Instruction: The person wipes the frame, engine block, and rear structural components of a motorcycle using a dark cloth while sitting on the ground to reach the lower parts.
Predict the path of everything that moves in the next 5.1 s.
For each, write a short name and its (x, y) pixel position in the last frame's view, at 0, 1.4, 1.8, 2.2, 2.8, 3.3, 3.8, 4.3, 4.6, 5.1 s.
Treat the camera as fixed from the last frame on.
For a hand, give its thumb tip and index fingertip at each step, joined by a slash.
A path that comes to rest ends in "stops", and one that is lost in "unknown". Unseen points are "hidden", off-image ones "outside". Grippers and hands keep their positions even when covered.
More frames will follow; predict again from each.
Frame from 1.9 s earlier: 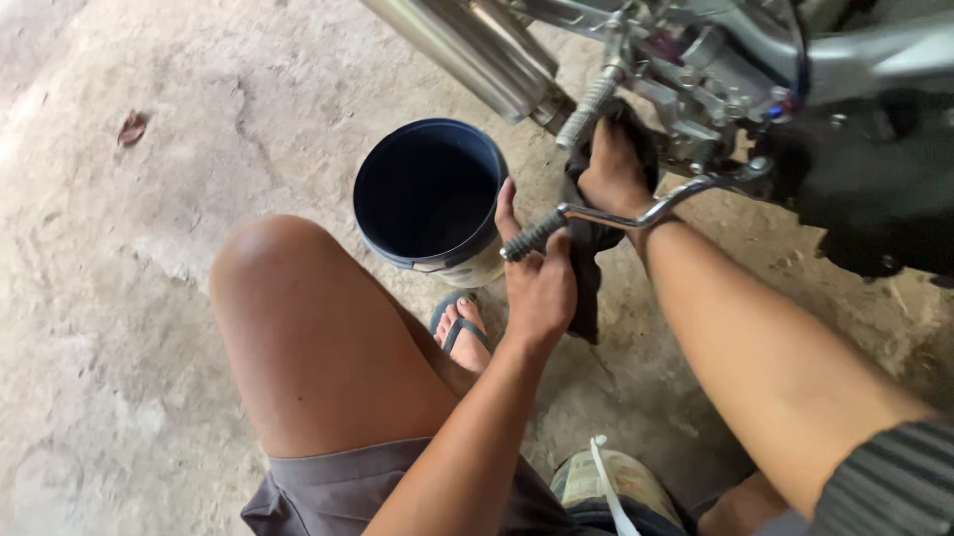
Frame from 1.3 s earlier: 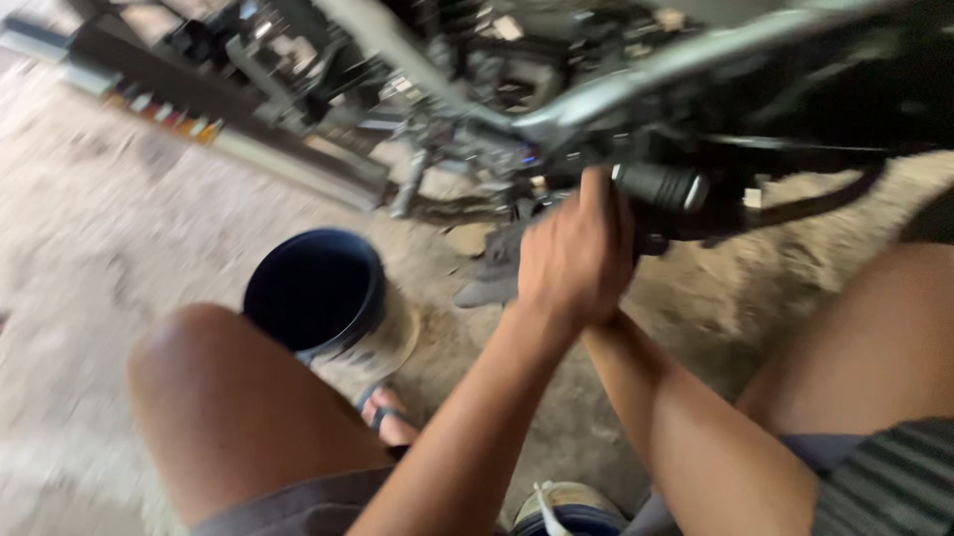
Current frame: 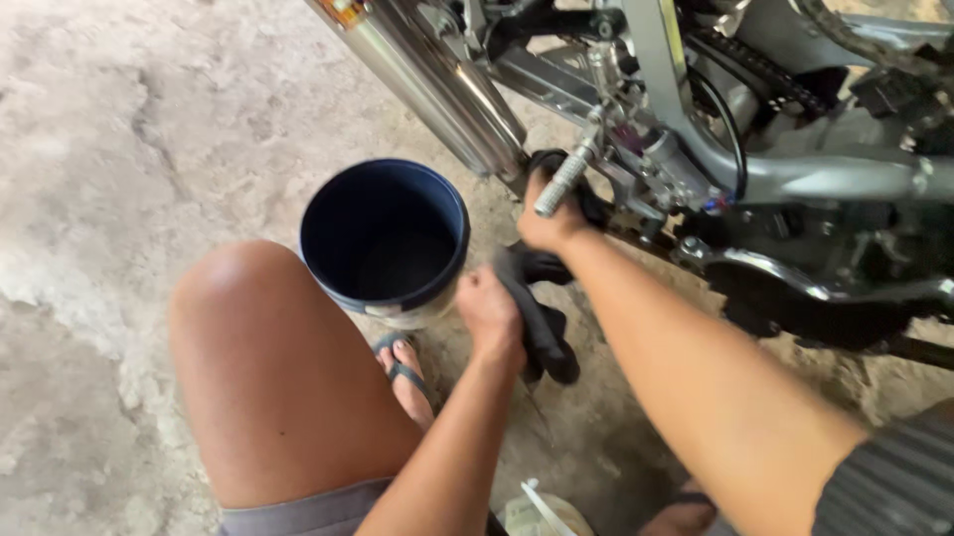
dark grey cloth: (534, 272) (582, 262) (564, 303) (583, 274) (544, 285) (573, 299) (588, 311) (596, 319) (610, 334) (556, 302)
left hand: (486, 267)/(498, 270) (537, 288)/(547, 294) (543, 291)/(552, 296) (551, 295)/(558, 301) (546, 299)/(559, 306) (561, 306)/(571, 311) (577, 317)/(582, 321) (592, 326)/(593, 325) (586, 333)/(592, 336) (569, 329)/(576, 326)
right hand: (523, 200)/(531, 158) (505, 232)/(521, 182) (531, 212)/(553, 179) (520, 221)/(530, 190) (540, 212)/(553, 197) (557, 214)/(576, 181) (573, 239)/(591, 205) (579, 228)/(583, 202) (605, 261)/(609, 241) (553, 223)/(572, 202)

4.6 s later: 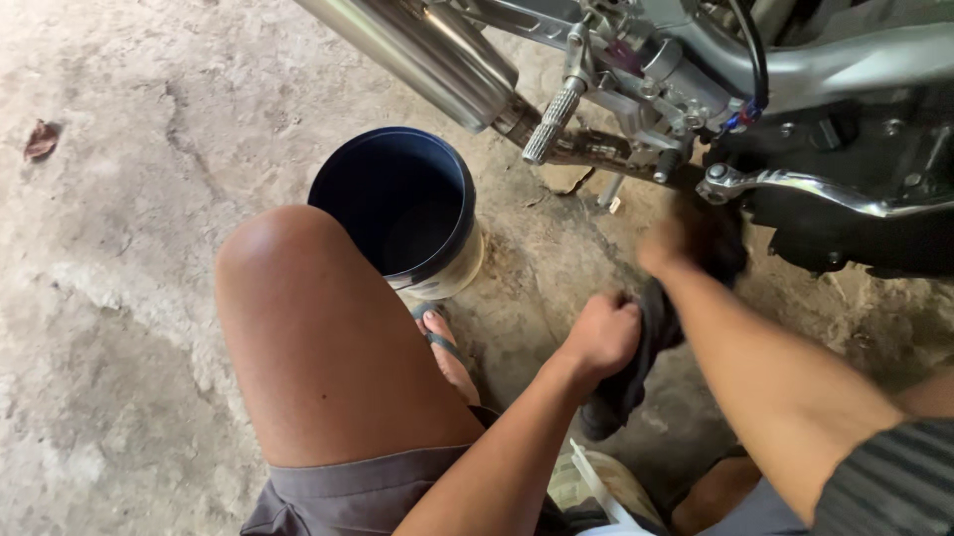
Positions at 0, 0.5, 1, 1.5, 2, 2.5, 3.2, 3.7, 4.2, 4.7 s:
dark grey cloth: (659, 305) (598, 273) (544, 235) (599, 267) (563, 253) (522, 240) (585, 257) (632, 342) (810, 390) outside
left hand: (631, 306)/(637, 308) (611, 303)/(619, 298) (586, 264)/(599, 274) (586, 280)/(602, 280) (566, 268)/(578, 273) (555, 274)/(575, 279) (598, 294)/(612, 294) (676, 424)/(664, 418) (724, 418)/(732, 417) outside
right hand: (652, 227)/(656, 205) (593, 190)/(613, 166) (555, 143)/(562, 139) (583, 174)/(593, 158) (577, 177)/(594, 150) (518, 173)/(529, 143) (553, 158)/(564, 119) (661, 303)/(661, 270) outside outside

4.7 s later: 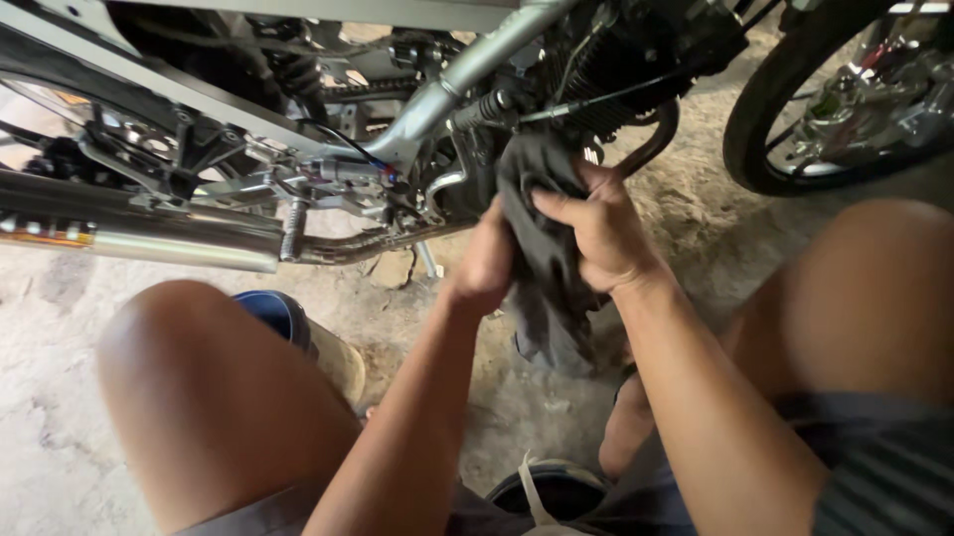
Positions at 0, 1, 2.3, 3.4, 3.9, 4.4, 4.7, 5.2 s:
dark grey cloth: (546, 253) (570, 285) (575, 308) (604, 236) (596, 230) (583, 244) (631, 231) (578, 264)
left hand: (509, 188)/(553, 180) (555, 233)/(590, 243) (564, 278)/(595, 289) (570, 259)/(594, 263) (577, 264)/(613, 278) (594, 268)/(631, 287) (596, 269)/(623, 278) (601, 298)/(624, 310)
right hand: (539, 188)/(525, 162) (539, 171)/(525, 130) (541, 205)/(538, 169) (688, 100)/(703, 86) (660, 97)/(666, 75) (601, 134)/(606, 96) (713, 113)/(761, 76) (591, 194)/(583, 166)

